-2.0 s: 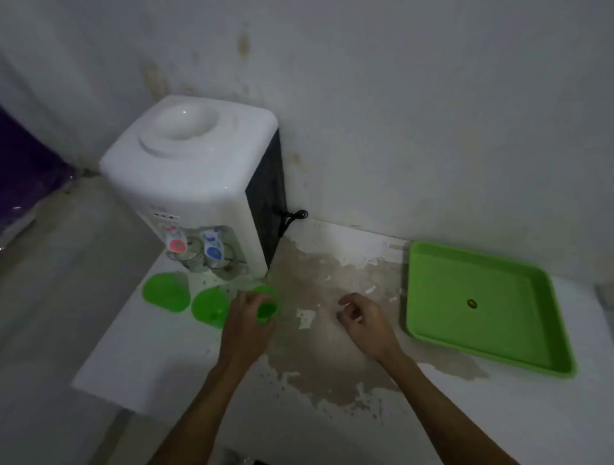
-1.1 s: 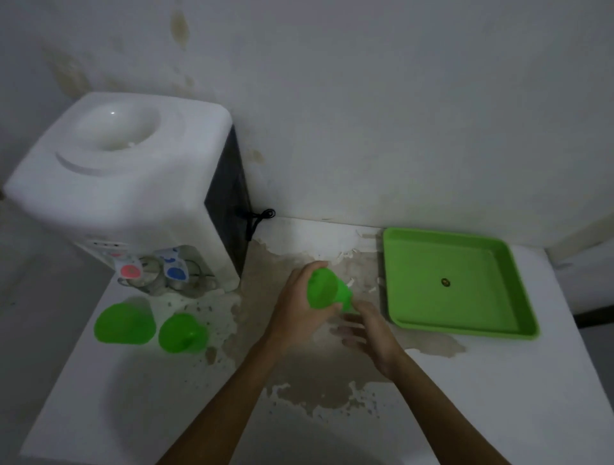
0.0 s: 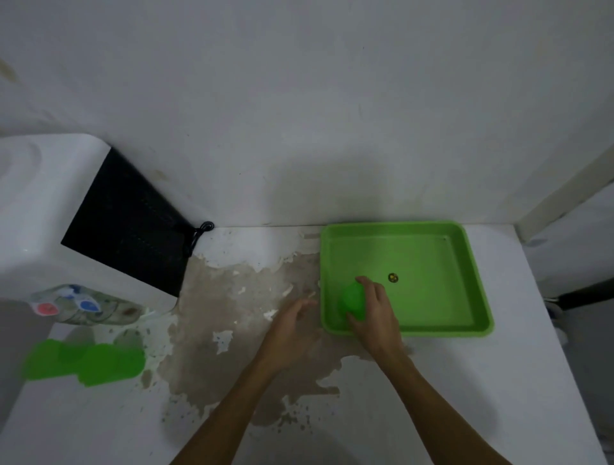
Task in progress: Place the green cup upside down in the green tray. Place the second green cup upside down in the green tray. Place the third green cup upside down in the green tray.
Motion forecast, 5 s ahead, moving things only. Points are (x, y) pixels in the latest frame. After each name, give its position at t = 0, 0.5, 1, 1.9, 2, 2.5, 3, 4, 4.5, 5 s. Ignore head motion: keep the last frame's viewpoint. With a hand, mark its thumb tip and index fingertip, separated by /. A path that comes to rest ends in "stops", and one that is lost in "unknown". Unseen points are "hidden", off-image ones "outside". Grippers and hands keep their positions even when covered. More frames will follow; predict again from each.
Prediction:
green plastic cup: (111, 364) (111, 364) (114, 358) (192, 333) (228, 327) (349, 343) (407, 296) (408, 303) stops
green plastic cup: (52, 360) (52, 360) (52, 360) (52, 360) (52, 360) (52, 360) (52, 360) (52, 360) (56, 360) (70, 350)
left hand: (317, 333)/(315, 304) (278, 341)/(282, 326) (112, 374)/(101, 351) (166, 355)/(155, 317) (195, 354)/(177, 315) (318, 365)/(317, 333) (349, 322)/(354, 298) (212, 354)/(211, 353) (46, 385)/(22, 364) (58, 373)/(40, 347)
right hand: (347, 317)/(359, 279) (329, 315)/(337, 290) (194, 350)/(193, 342) (227, 337)/(234, 330) (248, 329)/(251, 324) (361, 331)/(370, 321) (402, 305)/(422, 272) (274, 328)/(274, 324) (123, 360)/(116, 359) (145, 360)/(133, 359)

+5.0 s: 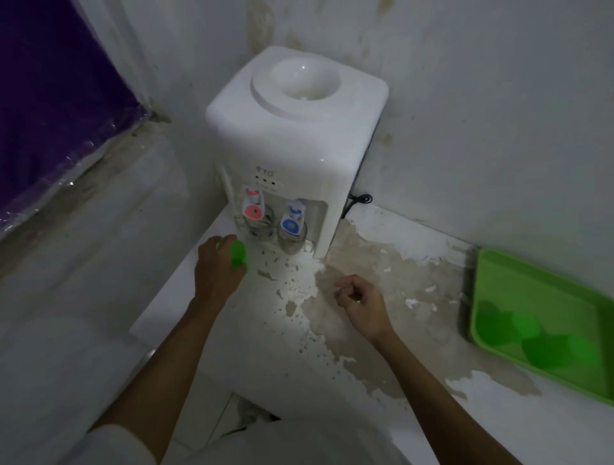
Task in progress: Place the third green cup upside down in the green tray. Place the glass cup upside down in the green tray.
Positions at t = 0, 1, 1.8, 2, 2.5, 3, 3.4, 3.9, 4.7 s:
green plastic cup: (233, 253) (533, 356) (597, 369) (597, 373) (603, 377) stops
clear glass mug: (292, 239) (292, 239) (292, 239) (292, 239) (292, 239) (292, 239) (292, 238) (293, 243) (450, 307)
left hand: (242, 270)/(233, 241) (597, 398)/(574, 348) (538, 345)/(541, 334) (543, 348)/(545, 336) (496, 338)/(516, 337) (321, 277)/(323, 268) (302, 249)/(288, 222) (311, 246)/(287, 223) (485, 334)/(473, 290)
right hand: (341, 295)/(336, 289) (596, 366)/(563, 356) (612, 377)/outside (612, 385)/outside (580, 359)/(584, 356) (396, 285)/(393, 283) (365, 269)/(362, 268) (376, 277)/(373, 276) (485, 314)/(445, 313)

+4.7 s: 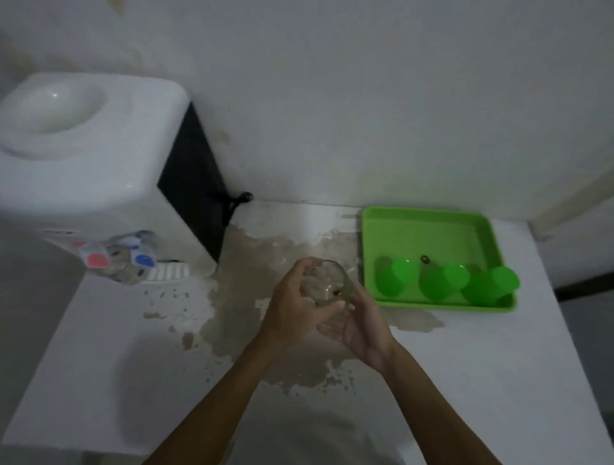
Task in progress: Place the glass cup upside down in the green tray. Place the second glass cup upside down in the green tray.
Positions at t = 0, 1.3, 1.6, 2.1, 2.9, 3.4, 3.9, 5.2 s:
clear glass mug: (326, 284) (407, 249) (410, 241) (414, 245) stops
clear glass mug: (117, 264) (117, 264) (117, 264) (117, 264) (119, 263) (133, 284) (263, 285) (473, 235)
left hand: (342, 305)/(324, 265) (387, 250)/(392, 236) (365, 262)/(369, 251) (229, 290)/(228, 284) (129, 264)/(100, 248) (139, 282)/(125, 278) (269, 296)/(248, 269) (435, 249)/(437, 236)
right hand: (349, 282)/(320, 293) (417, 256)/(417, 234) (408, 242)/(413, 225) (273, 279)/(275, 276) (191, 284)/(190, 283) (216, 286)/(217, 286) (289, 281)/(283, 295) (466, 245)/(481, 224)

